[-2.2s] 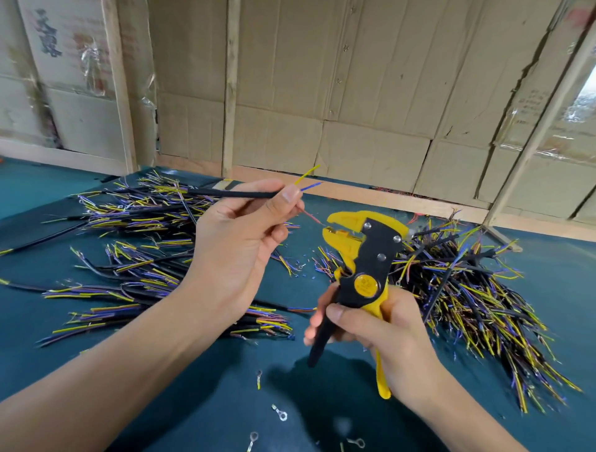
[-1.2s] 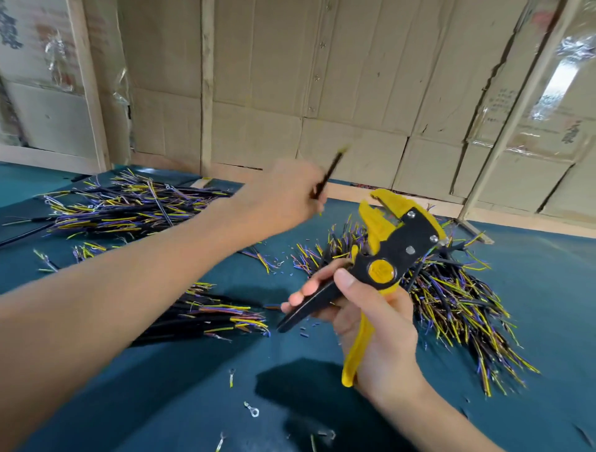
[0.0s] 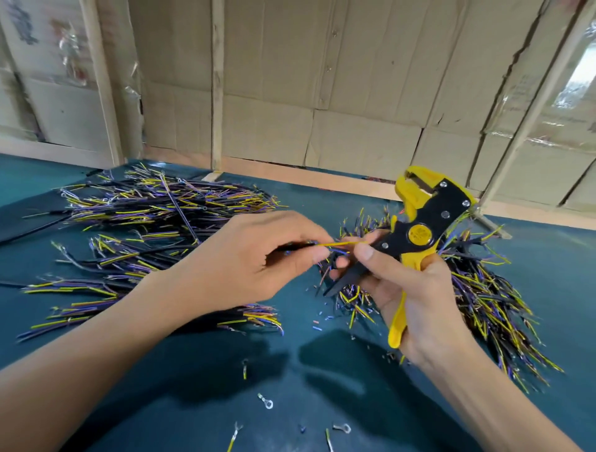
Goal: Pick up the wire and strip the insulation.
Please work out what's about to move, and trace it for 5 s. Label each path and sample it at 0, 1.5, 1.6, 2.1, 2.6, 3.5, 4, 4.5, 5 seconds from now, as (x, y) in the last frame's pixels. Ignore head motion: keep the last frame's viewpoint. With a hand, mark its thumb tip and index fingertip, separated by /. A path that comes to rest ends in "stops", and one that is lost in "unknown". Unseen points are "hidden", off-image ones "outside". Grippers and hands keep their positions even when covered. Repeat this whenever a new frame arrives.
yellow and black wire stripper: (419, 235) (404, 236) (404, 237) (403, 238) (365, 263) (357, 274) (365, 271) (361, 275) (364, 267)
short black three-core cable: (285, 248) (276, 272) (274, 271) (270, 266) (247, 248) (245, 256) (244, 257) (243, 259) (237, 243)
left hand: (318, 242)/(326, 235) (319, 267)/(287, 267) (320, 262)/(304, 271) (307, 260)/(279, 243) (284, 231)/(259, 227) (286, 238)/(265, 238) (283, 236)/(265, 236) (284, 243)/(266, 239) (284, 212)/(258, 226)
right hand: (355, 254)/(359, 245) (343, 267)/(346, 255) (341, 266)/(345, 256) (347, 257)/(347, 256) (324, 295)/(318, 297) (320, 306)/(319, 312) (329, 305)/(328, 317) (328, 310)/(329, 322) (326, 290)/(319, 296)

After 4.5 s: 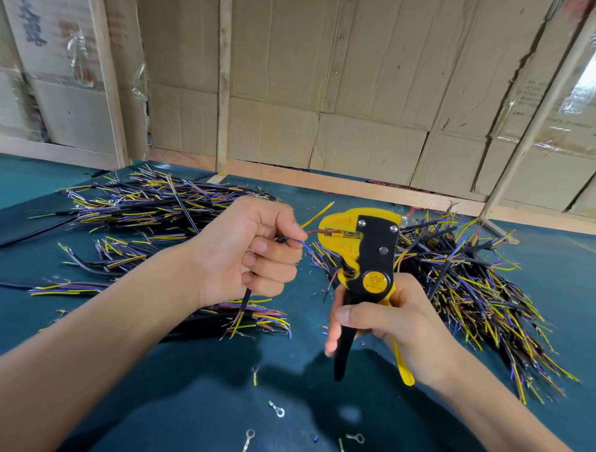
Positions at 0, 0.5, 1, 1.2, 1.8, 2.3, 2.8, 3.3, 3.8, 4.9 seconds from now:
yellow and black wire stripper: (374, 281) (377, 272) (373, 278) (374, 279) (382, 273) (397, 267) (446, 267) (431, 255) (432, 252) (461, 242)
short black three-core cable: (259, 264) (255, 248) (267, 247) (271, 254) (294, 265) (292, 265) (378, 202) hidden hidden hidden
short black three-core cable: hidden hidden hidden hidden hidden hidden hidden (198, 305) (231, 287) (314, 252)
left hand: (298, 247)/(279, 243) (298, 216)/(273, 230) (309, 202)/(290, 219) (316, 210)/(284, 226) (327, 209)/(303, 224) (329, 216)/(306, 229) (381, 217)/(390, 211) (245, 308)/(249, 310) (268, 302)/(282, 289) (265, 271)/(258, 262)
right hand: (340, 316)/(341, 328) (339, 295)/(331, 301) (335, 294)/(325, 297) (335, 295)/(325, 298) (339, 295)/(328, 298) (369, 313)/(360, 315) (398, 265)/(389, 261) (402, 259)/(382, 270) (399, 260)/(381, 269) (389, 245)/(405, 245)

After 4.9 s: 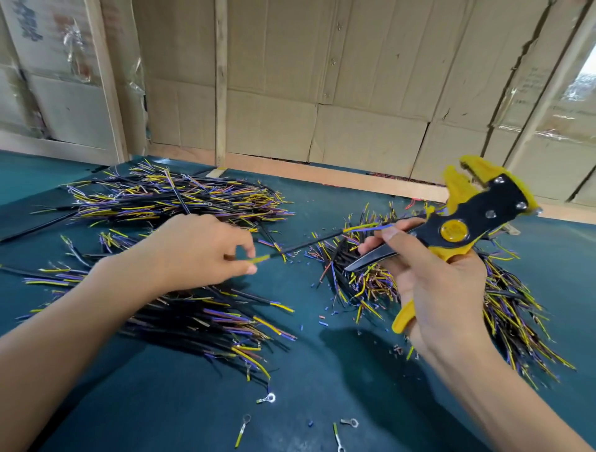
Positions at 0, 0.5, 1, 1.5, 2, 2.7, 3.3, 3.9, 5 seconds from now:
yellow and black wire stripper: (454, 230) (439, 238) (416, 248) (418, 245) (369, 266) (363, 274) (370, 273) (363, 276) (370, 270)
short black three-core cable: (309, 243) (291, 254) (275, 251) (277, 257) (256, 251) (264, 260) (261, 259) (257, 253) (270, 255)
left hand: (261, 263)/(254, 254) (327, 251)/(337, 243) (324, 222)/(304, 252) (323, 234)/(311, 255) (283, 201)/(276, 223) (300, 213)/(283, 237) (295, 212)/(284, 229) (288, 199)/(287, 220) (293, 202)/(299, 227)
right hand: (383, 235)/(399, 234) (358, 239)/(376, 239) (348, 253)/(357, 251) (349, 251)/(356, 250) (317, 296)/(322, 292) (314, 305)/(318, 307) (323, 313)/(325, 315) (317, 303)/(316, 304) (329, 309)/(325, 309)

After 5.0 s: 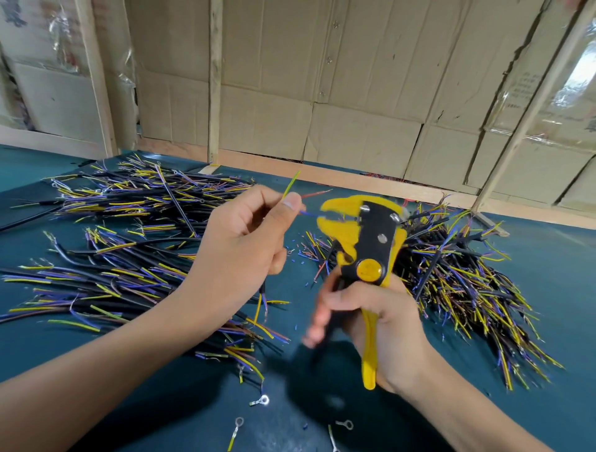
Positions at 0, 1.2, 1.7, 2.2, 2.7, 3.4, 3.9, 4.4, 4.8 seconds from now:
yellow and black wire stripper: (369, 268) (428, 239) (380, 253) (386, 251) (393, 250) (367, 259) (381, 252) (361, 273) (358, 281)
short black three-core cable: (266, 252) (290, 232) (283, 200) (287, 205) (286, 214) (290, 228) (289, 232) (260, 180) (249, 173)
left hand: (290, 198)/(296, 223) (301, 230)/(307, 231) (272, 173)/(277, 170) (315, 244)/(317, 222) (316, 259)/(321, 263) (321, 266)/(303, 286) (313, 281)/(302, 292) (296, 217)/(291, 233) (288, 190)/(287, 208)
right hand: (327, 307)/(322, 308) (379, 244)/(377, 245) (318, 278)/(322, 271) (331, 274)/(332, 269) (334, 271)/(342, 263) (313, 290)/(316, 278) (321, 281)/(329, 269) (320, 276)/(317, 294) (318, 282)/(317, 295)

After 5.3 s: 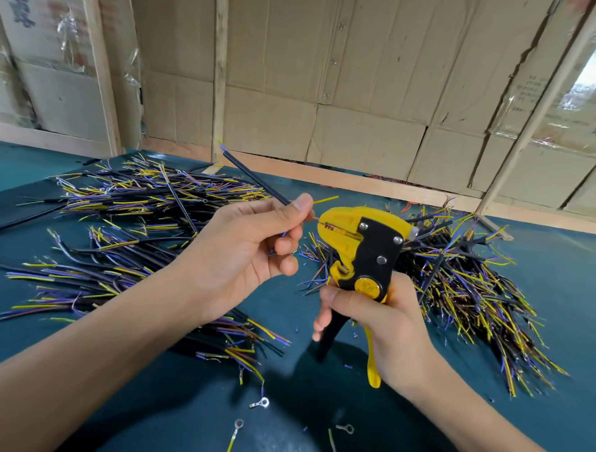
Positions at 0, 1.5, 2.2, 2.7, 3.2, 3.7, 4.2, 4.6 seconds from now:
yellow and black wire stripper: (368, 286) (373, 270) (457, 249) (449, 249) (381, 265) (395, 258) (373, 266) (367, 269)
short black three-core cable: (262, 183) (230, 216) hidden hidden hidden hidden hidden hidden
short black three-core cable: hidden hidden hidden (244, 291) (265, 274) (275, 249) (274, 242) (258, 229)
left hand: (310, 206)/(310, 225) (301, 201)/(301, 207) (292, 273)/(293, 257) (291, 305)/(293, 305) (302, 265)/(306, 264) (307, 239)/(308, 236) (313, 238)/(311, 244) (304, 222)/(305, 230)
right hand: (321, 292)/(328, 316) (337, 283)/(319, 294) (421, 232)/(405, 246) (413, 235)/(398, 252) (329, 277)/(339, 274) (341, 259)/(350, 265) (327, 272)/(327, 278) (324, 266)/(319, 284)

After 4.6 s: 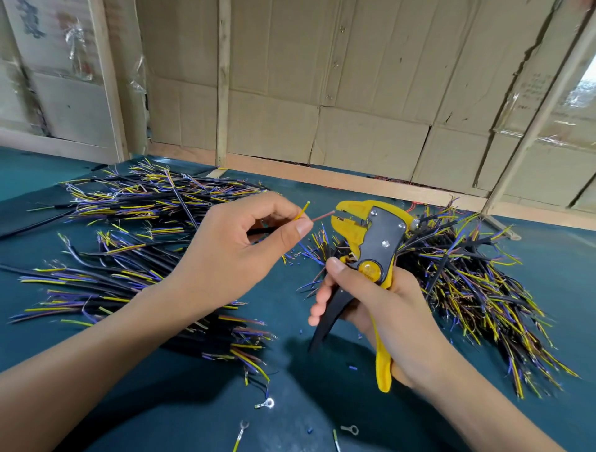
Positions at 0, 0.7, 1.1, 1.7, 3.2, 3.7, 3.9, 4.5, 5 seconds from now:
yellow and black wire stripper: (370, 270) (365, 283) (370, 284) (371, 276) (398, 258) (369, 264) (381, 259) (461, 234) (406, 261)
short black three-core cable: (261, 231) (247, 234) (250, 233) (255, 217) (269, 237) (302, 233) (313, 244) (411, 224) hidden
short black three-core cable: hidden hidden hidden hidden (247, 321) (247, 321) (247, 321) (250, 330) (287, 251)
left hand: (307, 223)/(307, 231) (301, 233)/(292, 236) (297, 230)/(296, 239) (283, 198)/(280, 210) (273, 192)/(286, 177) (278, 197)/(279, 190) (291, 213)/(298, 214) (293, 335)/(290, 336) (322, 246)/(322, 246)
right hand: (326, 267)/(322, 285) (320, 287)/(324, 312) (323, 292)/(336, 321) (336, 282)/(333, 301) (349, 255)/(348, 268) (327, 265)/(311, 272) (338, 254)/(328, 259) (419, 226)/(425, 218) (336, 272)/(357, 251)

